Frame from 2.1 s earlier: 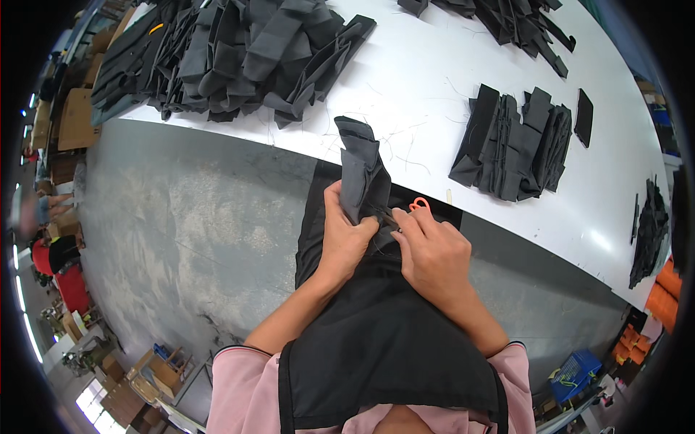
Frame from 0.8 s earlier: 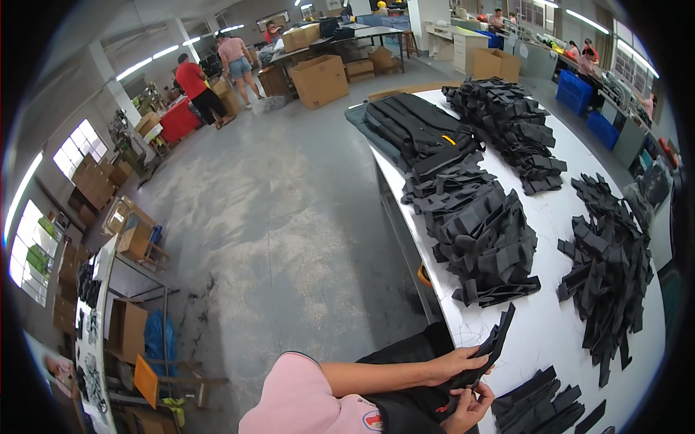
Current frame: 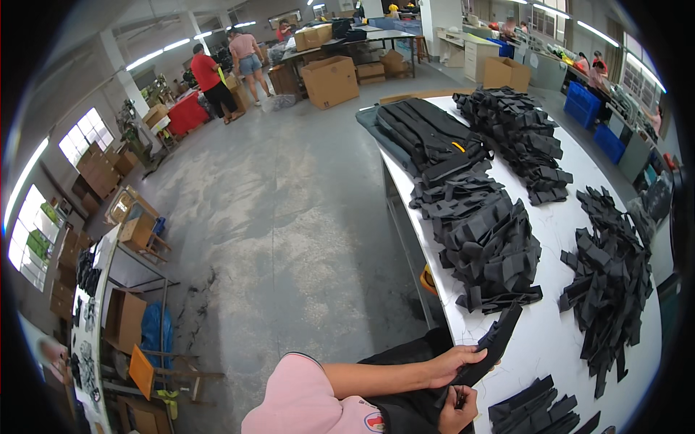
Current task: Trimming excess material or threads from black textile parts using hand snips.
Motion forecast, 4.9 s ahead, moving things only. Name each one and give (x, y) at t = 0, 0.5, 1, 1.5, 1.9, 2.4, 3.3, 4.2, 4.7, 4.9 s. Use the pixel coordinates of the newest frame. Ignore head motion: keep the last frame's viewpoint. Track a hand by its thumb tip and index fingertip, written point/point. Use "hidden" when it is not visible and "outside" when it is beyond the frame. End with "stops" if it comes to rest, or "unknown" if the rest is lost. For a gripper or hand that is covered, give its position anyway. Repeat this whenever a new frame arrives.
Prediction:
black sewn fabric strip: (485, 354) (484, 356) (476, 349) (478, 360) (476, 362) (473, 360) (470, 368) (467, 374) (462, 378) (461, 379)
thread snips with orange loop: (458, 399) (452, 403) (466, 394) (470, 390) (469, 393) (474, 398) (469, 406) (488, 395) stops
left hand: (487, 350)/(496, 356) (485, 348)/(495, 347) (474, 336)/(486, 340) (475, 350)/(487, 352) (474, 351)/(484, 356) (474, 349)/(482, 357) (472, 355)/(477, 364) (468, 357)/(472, 380) stops
right hand: (453, 387)/(458, 385) (449, 392)/(452, 388) (455, 389)/(468, 384) (463, 391)/(476, 383) (466, 393)/(476, 387) (469, 401)/(481, 394) (465, 405)/(477, 398) (483, 394)/(496, 390) (481, 396)/(491, 392) (480, 397)/(489, 393)

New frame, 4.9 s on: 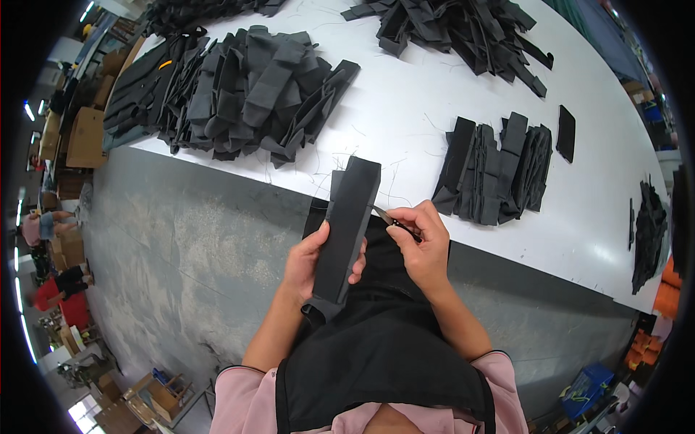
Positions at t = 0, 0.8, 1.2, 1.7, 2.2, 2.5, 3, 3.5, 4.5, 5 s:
black sewn fabric strip: (345, 237) (356, 248) (344, 217) (332, 204) (334, 213) (337, 212) (358, 258) (352, 253) (347, 260) (349, 264)
thread snips with orange loop: (396, 224) (384, 223) (379, 252) (362, 278) (352, 276) (361, 275) (407, 200) (399, 206) (406, 208) (405, 217)
left hand: (320, 218)/(360, 230) (342, 233)/(370, 245) (320, 205)/(356, 213) (309, 190)/(341, 192) (312, 194)/(343, 196) (315, 197)/(346, 199) (348, 225)/(379, 208) (350, 213)/(376, 199) (349, 226)/(376, 212) (353, 232)/(380, 216)
right hand: (393, 228)/(395, 215) (385, 227)/(387, 214) (369, 260)/(372, 238) (354, 284)/(356, 266) (350, 278)/(351, 268) (355, 277)/(357, 267) (385, 208)/(385, 206) (392, 212)/(395, 196) (401, 219)/(402, 205) (402, 223)/(398, 211)

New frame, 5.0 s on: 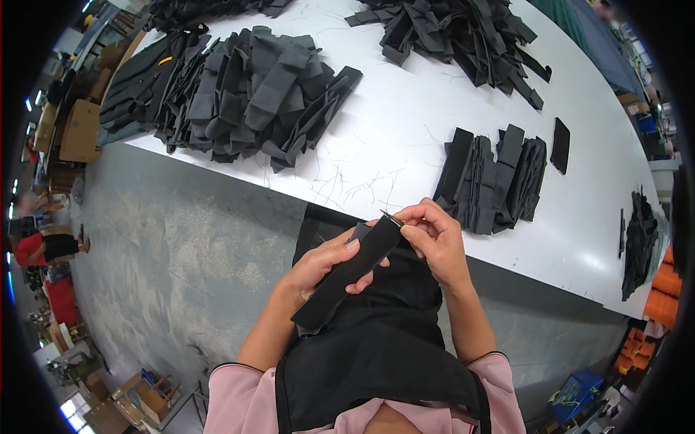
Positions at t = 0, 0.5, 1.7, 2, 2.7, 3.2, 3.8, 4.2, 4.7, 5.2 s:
black sewn fabric strip: (350, 271) (348, 272) (349, 263) (378, 224) (370, 235) (375, 228) (369, 229) (340, 244) (351, 251) (357, 252)
thread snips with orange loop: (405, 226) (405, 229) (407, 208) (418, 198) (408, 177) (417, 180) (445, 196) (413, 221) (395, 244) (397, 237)
left hand: (356, 240)/(380, 224) (356, 231)/(376, 215) (359, 231)/(377, 209) (386, 242)/(382, 205) (379, 235)/(393, 225) (386, 235)/(390, 221) (378, 228)/(375, 223) (351, 233)/(350, 219) (363, 241)/(358, 228) (365, 241)/(368, 229)
right hand: (402, 232)/(398, 220) (397, 232)/(404, 218) (405, 205)/(404, 198) (404, 198)/(407, 193) (390, 180)/(390, 175) (400, 176)/(397, 175) (434, 184)/(428, 182) (403, 213)/(397, 200) (392, 248)/(396, 232) (388, 244)/(393, 227)

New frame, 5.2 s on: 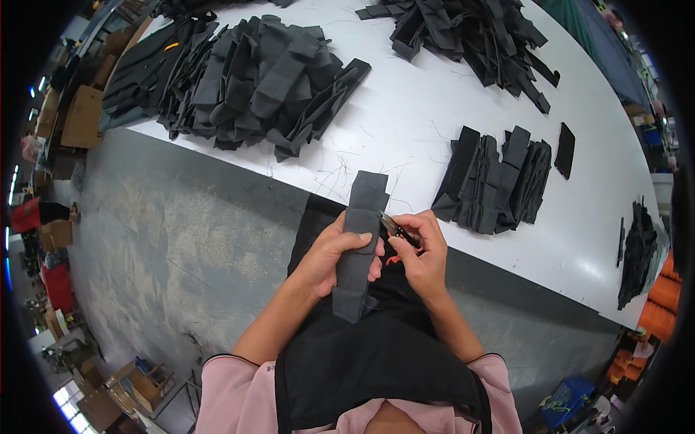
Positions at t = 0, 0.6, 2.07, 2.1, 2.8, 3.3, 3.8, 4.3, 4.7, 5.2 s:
black sewn fabric strip: (359, 245) (361, 244) (369, 246) (369, 246) (367, 254) (369, 249) (358, 236) (355, 252) (352, 269) (350, 275)
thread snips with orange loop: (401, 232) (404, 239) (391, 239) (393, 238) (389, 276) (365, 256) (409, 271) (377, 244) (377, 262) (375, 269)
left hand: (368, 235)/(372, 222) (373, 235)/(366, 215) (381, 246)/(374, 218) (381, 247)/(375, 218) (376, 257)/(373, 248) (370, 262)/(370, 253) (362, 243)/(364, 228) (364, 262)/(367, 235) (361, 277)/(371, 248) (360, 286)/(372, 260)
right hand: (391, 239)/(397, 222) (401, 242)/(406, 227) (393, 242)/(392, 227) (393, 242)/(393, 228) (386, 264)/(378, 250) (364, 262)/(361, 240) (391, 263)/(393, 252) (377, 251)/(374, 231) (387, 271)/(382, 253) (383, 277)/(377, 261)

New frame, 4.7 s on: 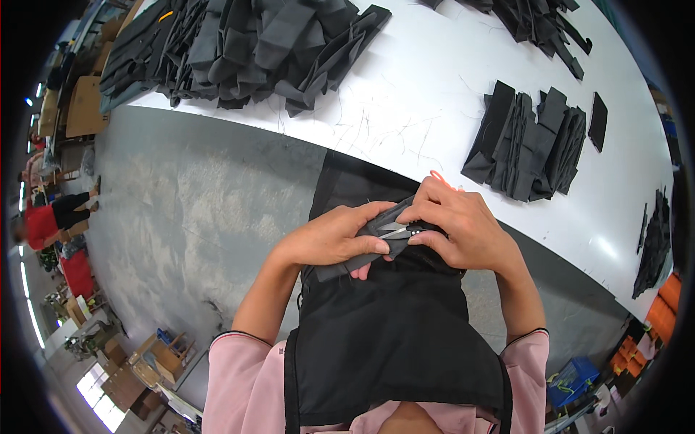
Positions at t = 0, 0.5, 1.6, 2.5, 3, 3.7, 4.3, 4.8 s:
black sewn fabric strip: (377, 237) (375, 243) (377, 192) (383, 197) (387, 199) stops
thread snips with orange loop: (406, 229) (404, 236) (414, 224) (437, 209) (429, 191) (430, 196) (435, 198) (430, 195)
left hand: (388, 246)/(398, 212) (387, 256)/(399, 226) (377, 191)/(383, 174) (387, 202)/(390, 181) (391, 205)/(396, 186) (390, 203)/(395, 186) (393, 204)/(396, 186) (393, 208)/(396, 192)
right hand: (417, 239)/(412, 218) (412, 246)/(406, 228) (418, 229)/(423, 212) (436, 215)/(443, 198) (431, 199)/(436, 181) (429, 203)/(436, 186) (435, 205)/(443, 189) (429, 201)/(435, 185)

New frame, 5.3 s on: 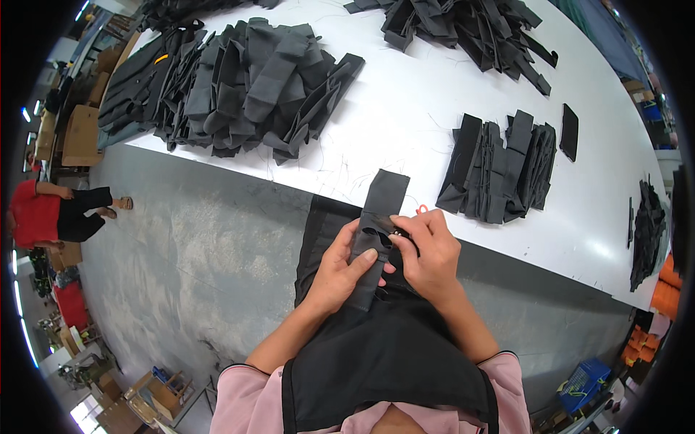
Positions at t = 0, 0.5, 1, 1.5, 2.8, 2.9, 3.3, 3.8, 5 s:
black sewn fabric strip: (374, 239) (377, 241) (378, 243) (359, 228) (342, 206) (343, 203) (344, 200) (344, 199) (354, 206)
thread snips with orange loop: (396, 230) (392, 232) (399, 230) (413, 210) (368, 278) (365, 274) (387, 263) (411, 264) (377, 261)
left hand: (375, 252)/(373, 220) (378, 255)/(374, 221) (380, 254)/(377, 222) (360, 229)/(367, 214) (331, 192)/(346, 193) (332, 192)/(348, 192) (343, 195)/(355, 188) (341, 185)/(350, 182) (352, 196)/(362, 192)
right hand: (398, 237)/(401, 219) (395, 239)/(395, 220) (400, 234)/(398, 219) (409, 220)/(408, 207) (374, 284)/(371, 271) (370, 279)/(367, 266) (377, 268)/(368, 258) (403, 270)/(410, 249) (379, 268)/(377, 253)

